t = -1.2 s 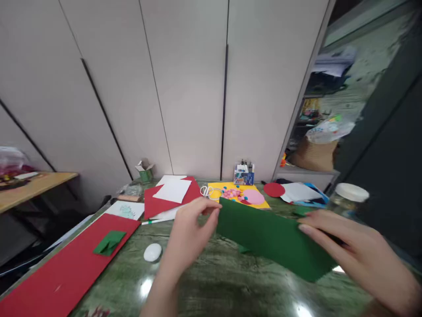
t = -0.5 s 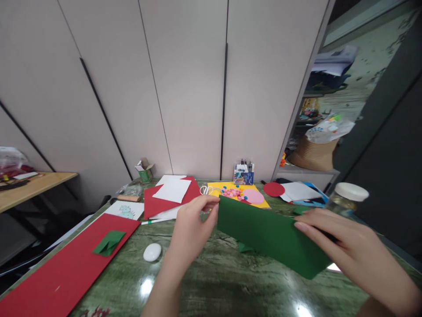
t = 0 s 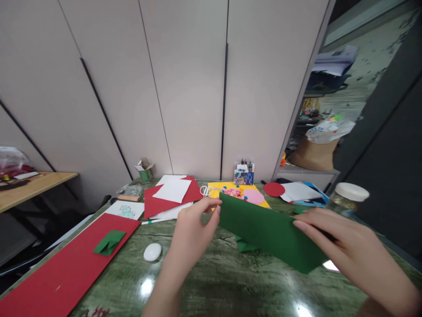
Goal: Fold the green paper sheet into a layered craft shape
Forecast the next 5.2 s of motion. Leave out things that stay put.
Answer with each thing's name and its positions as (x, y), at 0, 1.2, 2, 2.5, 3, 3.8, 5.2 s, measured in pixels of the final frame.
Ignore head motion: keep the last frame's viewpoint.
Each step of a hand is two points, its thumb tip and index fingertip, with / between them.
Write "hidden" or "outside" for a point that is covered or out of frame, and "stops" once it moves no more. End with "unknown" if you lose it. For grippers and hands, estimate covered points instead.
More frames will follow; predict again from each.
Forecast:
green paper sheet: (270, 231) (268, 225) (222, 252) (225, 273) (233, 264) (248, 266) (215, 269)
left hand: (217, 210)/(222, 205) (217, 206)/(216, 195) (215, 212)/(222, 195) (228, 240)/(251, 211) (233, 228)/(250, 208) (240, 226)/(243, 229) (234, 224)/(236, 228)
right hand: (300, 227)/(293, 227) (293, 224)/(287, 221) (258, 275)/(243, 247) (242, 242)/(234, 235) (246, 229)/(242, 234) (251, 229)/(247, 231) (250, 230)/(241, 212)

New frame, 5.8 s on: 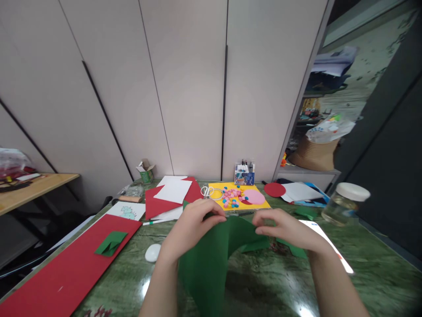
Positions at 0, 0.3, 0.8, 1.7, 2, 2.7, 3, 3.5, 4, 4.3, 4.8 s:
green paper sheet: (214, 254) (246, 237) (245, 222) (255, 240) (257, 251) (241, 238) (240, 239) (238, 240) stops
left hand: (224, 218)/(223, 220) (212, 229)/(212, 226) (202, 196)/(198, 199) (231, 219)/(231, 223) (228, 213)/(225, 224) (214, 202)/(211, 212) stops
right hand: (258, 229)/(256, 228) (275, 205)/(276, 208) (292, 196)/(293, 198) (286, 205)/(287, 205) (288, 206)/(289, 206) (286, 196)/(287, 198) (284, 195)/(284, 197) (281, 194)/(281, 195) stops

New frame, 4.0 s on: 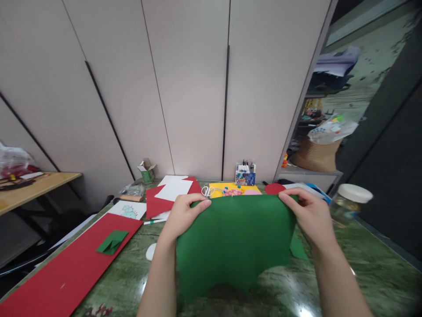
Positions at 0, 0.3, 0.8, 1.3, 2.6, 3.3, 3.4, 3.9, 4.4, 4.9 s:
green paper sheet: (236, 240) (235, 241) (235, 243) (234, 243) (247, 216) (251, 216) (253, 216) (269, 215) (255, 218) (255, 214)
left hand: (210, 201)/(209, 210) (210, 201)/(209, 211) (210, 201)/(209, 210) (210, 201)/(207, 211) (196, 196)/(193, 184) (191, 189)/(194, 190) (191, 190)/(196, 192) (211, 208)/(216, 203) (199, 188)/(202, 186) (205, 197)/(209, 188)
right hand: (280, 194)/(279, 196) (280, 195)/(280, 196) (280, 194)/(280, 196) (280, 194)/(279, 196) (289, 200)/(285, 181) (293, 189)/(301, 196) (295, 188)/(304, 196) (306, 187)/(307, 183) (303, 187)/(303, 183) (306, 187)/(307, 184)

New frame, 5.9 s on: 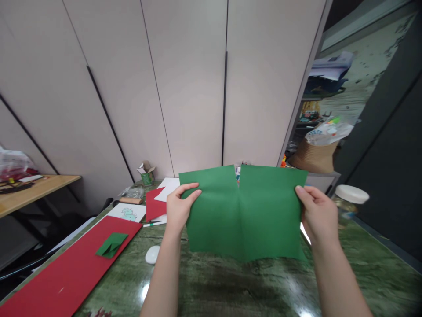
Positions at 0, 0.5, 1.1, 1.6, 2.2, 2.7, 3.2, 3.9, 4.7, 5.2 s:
green paper sheet: (241, 213) (243, 209) (239, 196) (245, 193) (245, 193) (244, 194) (245, 190) (279, 177) (280, 179) (296, 176)
green paper half-sheet: hidden hidden hidden hidden hidden hidden hidden (212, 176) (212, 177) (196, 175)
left hand: (200, 190)/(197, 185) (199, 192)/(195, 178) (202, 194)/(197, 174) (206, 200)/(198, 176) (205, 201)/(196, 176) (204, 201)/(196, 175) (201, 198)/(197, 181) (204, 203)/(199, 178) (201, 206)/(195, 180) (189, 203)/(181, 179)
right hand: (295, 188)/(296, 191) (301, 187)/(299, 188) (288, 194)/(287, 180) (301, 189)/(297, 189) (303, 188)/(302, 189) (303, 187)/(301, 188) (298, 189)/(299, 180) unknown

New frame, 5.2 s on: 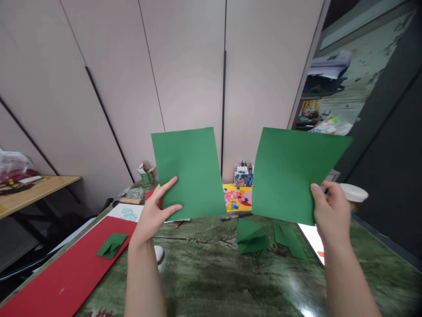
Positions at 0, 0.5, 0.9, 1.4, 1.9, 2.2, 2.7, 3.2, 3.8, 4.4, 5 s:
green paper sheet: (291, 174) (285, 177) (256, 215) (238, 222) (258, 224) (249, 218) (245, 223) (242, 232) (243, 237) stops
green paper half-sheet: (189, 173) (196, 179) (200, 196) stops
left hand: (184, 202)/(177, 178) (189, 198)/(188, 181) (197, 190)/(191, 173) (210, 202)/(211, 179) (265, 245)/(254, 216) (238, 214)/(242, 199) (234, 210)/(242, 206) (230, 217)/(239, 206) (230, 220)/(239, 206) stops
right hand: (312, 186)/(313, 186) (308, 186)/(307, 185) (271, 200)/(269, 200) (256, 208)/(250, 196) (260, 204)/(257, 187) (274, 193)/(273, 182) (255, 203)/(252, 197) (259, 201)/(254, 199) (260, 202)/(259, 205) (262, 201)/(266, 208) (261, 200)/(267, 209)

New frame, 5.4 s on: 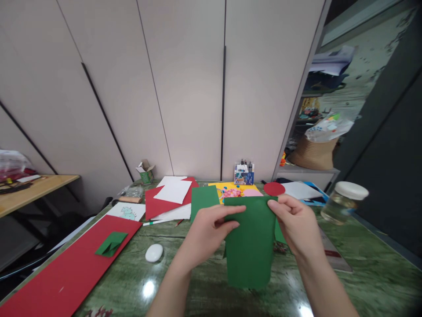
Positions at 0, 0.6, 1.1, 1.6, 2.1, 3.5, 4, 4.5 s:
green paper sheet: (251, 242) (246, 237) (247, 239) (247, 232) (249, 229) (251, 235) stops
left hand: (236, 223)/(247, 209) (232, 218)/(240, 208) (234, 224)/(239, 205) (232, 220)/(236, 197) (235, 222)/(241, 206) (238, 226)/(246, 209) stops

